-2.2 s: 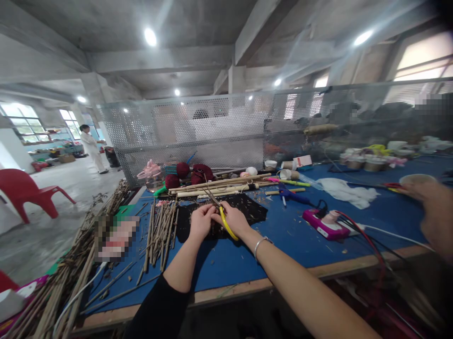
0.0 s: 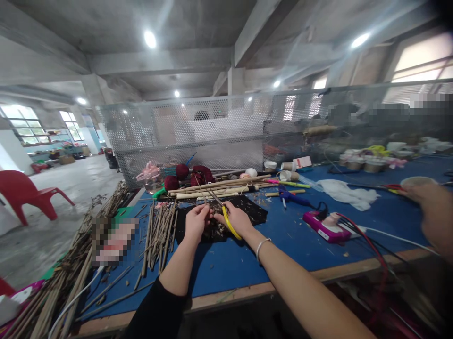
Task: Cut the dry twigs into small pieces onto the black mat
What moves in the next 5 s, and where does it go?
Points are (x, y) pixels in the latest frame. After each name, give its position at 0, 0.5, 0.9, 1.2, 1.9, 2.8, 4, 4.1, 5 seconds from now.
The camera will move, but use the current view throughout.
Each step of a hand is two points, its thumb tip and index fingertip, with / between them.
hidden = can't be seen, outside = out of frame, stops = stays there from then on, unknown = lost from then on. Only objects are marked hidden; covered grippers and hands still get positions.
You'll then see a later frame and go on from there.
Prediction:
left hand: (210, 205)/(210, 206) (215, 208)/(215, 206) (218, 211)/(219, 210) (216, 209)/(216, 210) (216, 208)/(215, 211) (202, 252)/(208, 251) (187, 258)/(187, 262) (187, 255)/(187, 259) (214, 259)/(215, 258)

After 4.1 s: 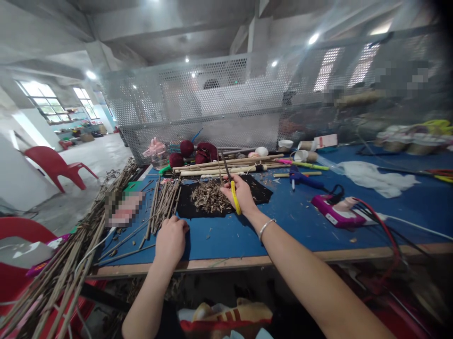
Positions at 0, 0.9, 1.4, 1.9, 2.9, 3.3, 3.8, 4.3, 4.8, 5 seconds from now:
short dry twig piece: hidden hidden hidden hidden (217, 183) (222, 191) stops
left hand: (186, 226)/(187, 229) (210, 231)/(213, 231) (210, 226)/(211, 230) (212, 226)/(213, 229) (219, 184)/(218, 182) (226, 194)/(229, 190) stops
right hand: (221, 190)/(224, 179) (221, 190)/(223, 179) (221, 191)/(223, 180) (221, 190)/(223, 180) (224, 181)/(227, 177) (221, 186)/(223, 182) (223, 183)/(224, 189) (223, 185)/(221, 186) (221, 185)/(223, 191) (222, 184)/(224, 191)

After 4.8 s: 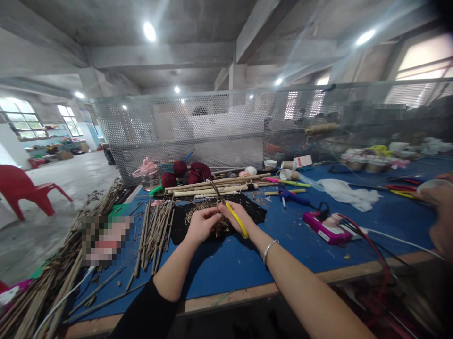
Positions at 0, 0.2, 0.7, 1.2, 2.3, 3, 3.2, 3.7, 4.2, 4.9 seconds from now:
yellow-handled scissors: (228, 206) (228, 207) (226, 208) (226, 209) (224, 212) (222, 213) stops
short dry twig piece: (219, 211) (219, 211) (216, 211) (217, 212) (215, 212) (214, 211) (213, 211) (213, 211) (212, 210) (210, 209)
left hand: (222, 216)/(223, 211) (222, 216)/(222, 211) (219, 209)/(220, 213) (220, 211)/(220, 213) (217, 213)/(219, 213) (216, 211)/(217, 211) (217, 212)/(218, 211) (216, 211)/(217, 211) (213, 209)/(214, 209) (212, 208)/(212, 207)
right hand: (219, 206)/(220, 212) (219, 206)/(221, 212) (216, 209)/(220, 214) (216, 211)/(220, 212) (216, 214)/(220, 205) (213, 217)/(220, 205) (213, 218)/(219, 203) (213, 216)/(217, 210) (210, 219)/(218, 206) (211, 217)/(217, 210)

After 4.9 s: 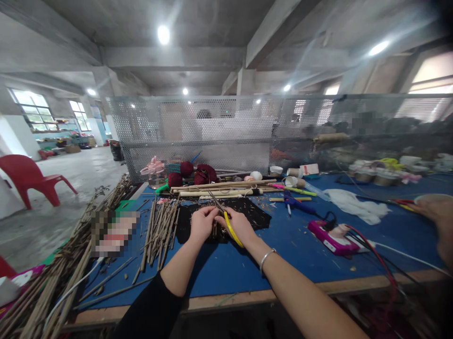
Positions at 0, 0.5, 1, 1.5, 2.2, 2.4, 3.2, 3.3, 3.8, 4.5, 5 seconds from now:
left hand: (218, 210)/(219, 209) (218, 210)/(219, 210) (215, 208)/(216, 208) (211, 203)/(210, 203) (221, 206)/(221, 208) (218, 205)/(218, 208) (224, 212)/(223, 212) (224, 212)/(224, 211) (222, 211)/(222, 210) stops
right hand: (217, 219)/(222, 213) (216, 221)/(222, 214) (218, 217)/(221, 216) (211, 223)/(213, 215) (220, 216)/(221, 207) (222, 213)/(225, 206) (218, 218)/(225, 202) (219, 217)/(224, 203) (219, 215)/(222, 210) (216, 218)/(223, 203) (217, 217)/(219, 211)

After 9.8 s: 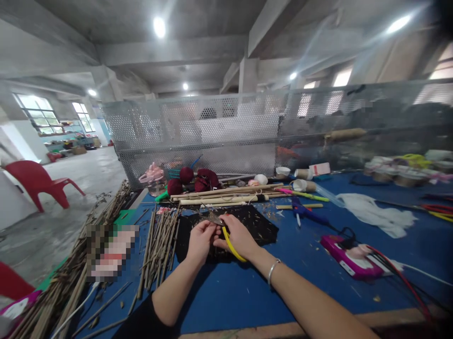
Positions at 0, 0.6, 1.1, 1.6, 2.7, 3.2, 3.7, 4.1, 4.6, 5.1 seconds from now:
right hand: (214, 242)/(218, 219) (214, 245)/(218, 220) (216, 242)/(219, 226) (215, 243)/(219, 224) (216, 244)/(218, 224) (217, 242)/(220, 225) (216, 239)/(221, 229) (216, 242)/(221, 227) (217, 240)/(222, 229) (217, 242)/(220, 226)

